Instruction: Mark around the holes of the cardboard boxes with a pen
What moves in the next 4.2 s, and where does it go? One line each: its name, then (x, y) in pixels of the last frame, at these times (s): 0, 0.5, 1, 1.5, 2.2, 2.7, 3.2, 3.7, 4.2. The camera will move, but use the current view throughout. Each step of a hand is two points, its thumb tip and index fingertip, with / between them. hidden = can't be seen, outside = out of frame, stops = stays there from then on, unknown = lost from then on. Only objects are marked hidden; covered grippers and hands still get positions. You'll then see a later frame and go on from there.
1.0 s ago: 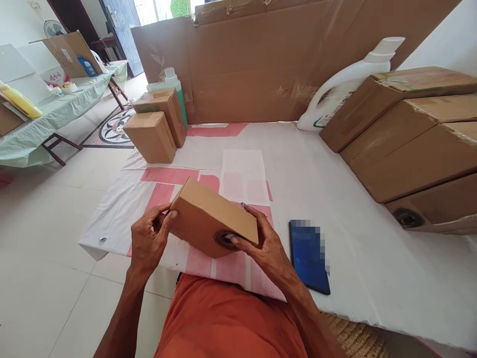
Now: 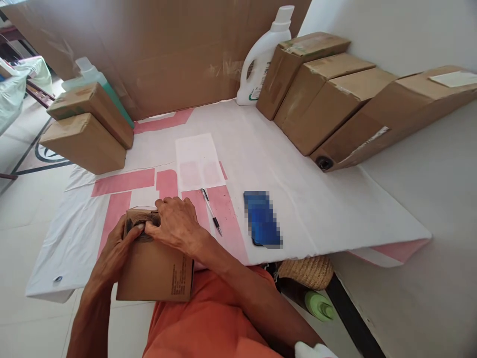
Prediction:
flat cardboard box with printed text: (155, 261) (175, 257) (206, 257) (206, 271) (209, 260) (207, 253) (192, 257) (201, 255) (203, 255)
clear pen with black grip: (212, 212) (212, 212) (268, 198) (227, 244) (251, 236) (240, 204) (209, 190) (204, 190) (204, 190)
left hand: (147, 222)/(146, 214) (151, 226)/(145, 211) (185, 234)/(172, 207) (199, 253)/(181, 211) (196, 250)/(179, 210) (186, 242)/(172, 212) (169, 237)/(161, 215) (177, 236)/(169, 213) (179, 235)/(170, 213)
right hand: (147, 223)/(157, 213) (209, 207)/(216, 207) (235, 190)/(243, 194) (199, 231)/(193, 226) (219, 228)/(220, 235) (208, 196)/(209, 192) (213, 200)/(219, 206) (253, 213)/(271, 207) (247, 223)/(266, 214)

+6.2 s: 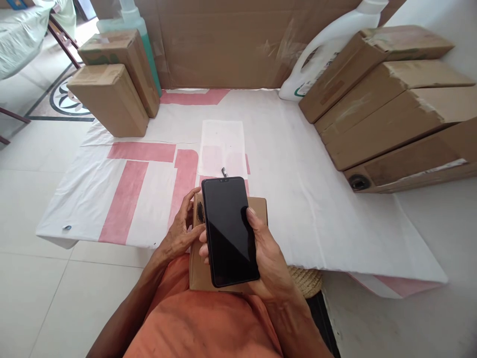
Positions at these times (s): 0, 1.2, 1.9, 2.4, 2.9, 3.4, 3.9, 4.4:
flat cardboard box with printed text: (200, 266) (207, 252) (225, 237) (222, 237) (215, 234) (185, 235) (145, 161) (122, 124)
black smartphone: (230, 232) (241, 227) (281, 217) (262, 211) (250, 194) (253, 198) stops
left hand: (210, 222)/(200, 188) (209, 221)/(196, 190) (194, 217)/(183, 191) (191, 215)/(180, 191) (188, 215)/(178, 191) (173, 209)/(167, 191) (118, 181)/(147, 184) (126, 147)/(131, 153)
right hand: (245, 202)/(210, 225) (268, 203)/(224, 210) (293, 200)/(270, 207) (265, 200)/(270, 216) (255, 191)/(255, 191) (235, 231)/(226, 202) (185, 169)/(183, 161) (157, 151)/(159, 134)

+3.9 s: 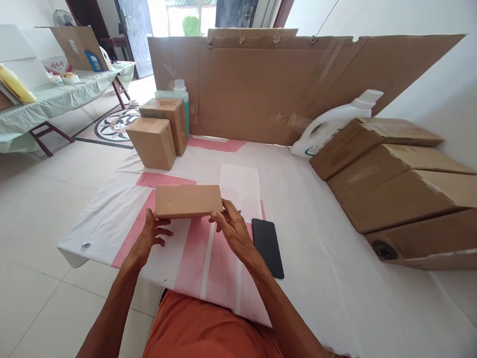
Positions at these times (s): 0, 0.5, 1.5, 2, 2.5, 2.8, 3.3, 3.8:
flat cardboard box with printed text: (189, 201) (165, 166) hidden hidden hidden (144, 153) stops
narrow cardboard box with white label: (429, 242) (429, 242) (429, 242) (429, 242) outside outside (219, 189) (230, 192)
left hand: (149, 208)/(168, 212) (158, 177)/(158, 181) unknown
right hand: (212, 208)/(208, 199) (183, 184)/(186, 169) (312, 229)/(302, 226) outside (470, 261)/(405, 241) (421, 240)/(381, 225) (250, 214)/(243, 201) (245, 208)/(235, 215)

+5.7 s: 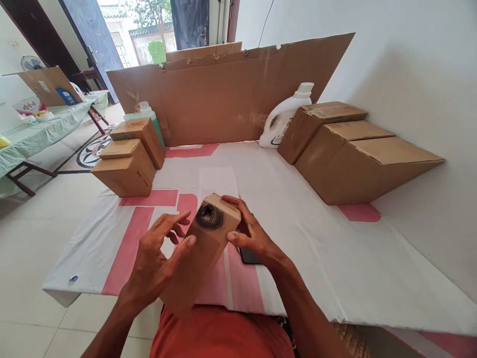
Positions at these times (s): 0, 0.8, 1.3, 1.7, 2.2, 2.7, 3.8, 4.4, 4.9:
narrow cardboard box with white label: (201, 249) (186, 293) (183, 292) (175, 287) (176, 286) (186, 284) (184, 289) stops
clear pen with black grip: (227, 220) (227, 220) (227, 220) (227, 220) (229, 228) (269, 220) (243, 265) (235, 263) (231, 262)
left hand: (193, 235)/(193, 212) (178, 230)/(181, 214) (173, 231)/(176, 219) (158, 232)/(162, 223) (157, 231)/(159, 221) (178, 233)/(178, 216) (192, 248)/(186, 218) (190, 245)/(183, 217) (186, 243)/(180, 217)
right hand: (222, 232)/(220, 200) (184, 233)/(187, 221) (183, 233)/(187, 215) (235, 237)/(245, 231) (233, 240)/(235, 238) (235, 219)/(245, 224) (194, 243)/(188, 241) (188, 242)/(182, 240) (187, 241)/(183, 239)

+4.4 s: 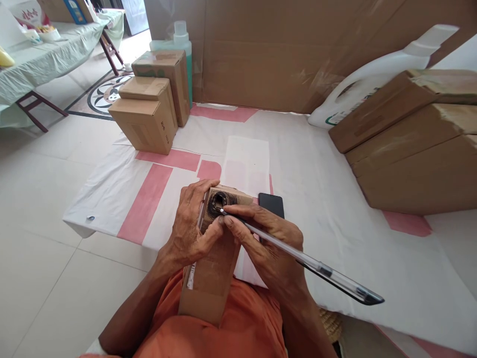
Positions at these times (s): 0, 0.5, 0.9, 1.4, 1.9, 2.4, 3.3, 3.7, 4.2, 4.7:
narrow cardboard box with white label: (210, 261) (207, 258) (205, 256) (206, 255) (210, 254) (206, 248) (210, 250) (207, 248) (203, 245) (200, 243)
clear pen with black grip: hidden (274, 249) (257, 244) (290, 250) (324, 235) (261, 186) (267, 207) stops
left hand: (225, 217)/(221, 184) (219, 214)/(215, 183) (216, 213)/(211, 182) (215, 212)/(211, 182) (218, 212)/(213, 181) (207, 206)/(204, 180) (212, 205)/(206, 179) (207, 200)/(201, 177) (199, 192)/(197, 176) (192, 189)/(191, 176)
right hand: (227, 215)/(220, 211) (224, 213)/(220, 210) (219, 214)/(214, 210) (232, 213)/(228, 219) (246, 190)/(246, 198) (249, 201)/(253, 213) (264, 219)/(268, 228) (269, 219)/(276, 223) (276, 222)/(276, 221) (276, 223)/(277, 220)

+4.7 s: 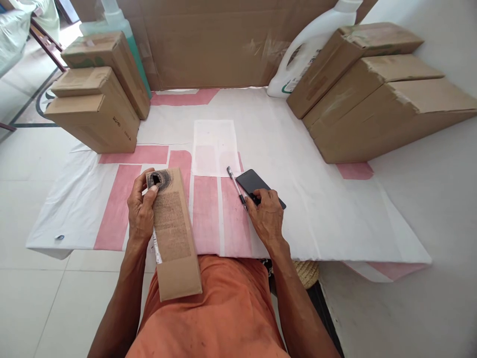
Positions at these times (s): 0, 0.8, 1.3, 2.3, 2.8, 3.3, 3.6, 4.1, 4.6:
narrow cardboard box with white label: (174, 235) (175, 232) (175, 234) hidden hidden (174, 263) (178, 244) stops
black smartphone: (258, 186) (258, 186) (259, 195) (206, 258) (175, 256) (192, 243) (266, 212) (275, 213) (274, 214)
right hand: (249, 197)/(250, 194) (250, 200)/(252, 193) (257, 204)/(275, 199) (245, 219)/(192, 225) (211, 226)/(191, 231) (238, 215)/(192, 233) (274, 201)/(277, 216) (285, 206)/(289, 221) (286, 211)/(282, 211)

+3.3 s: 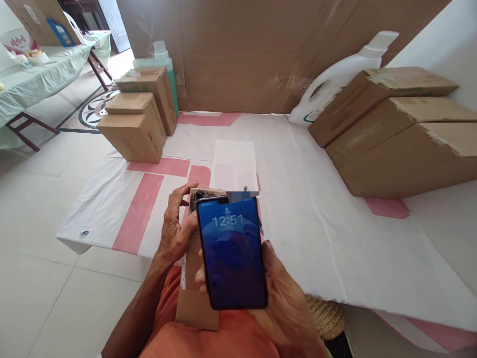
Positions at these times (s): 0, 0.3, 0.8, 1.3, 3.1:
narrow cardboard box with white label: (194, 273) (197, 255) (198, 251) (195, 251) (188, 201)
black smartphone: (233, 253) (290, 237) (296, 240) (294, 241) (309, 246)
left hand: (202, 208)/(197, 185) (190, 204)/(185, 185) (191, 201)/(186, 184) (187, 201)/(183, 184) unknown
right hand: (264, 236)/(216, 246) (297, 227)/(299, 244) (306, 235)/(309, 252) (306, 240)/(301, 240) (208, 230)/(208, 216)

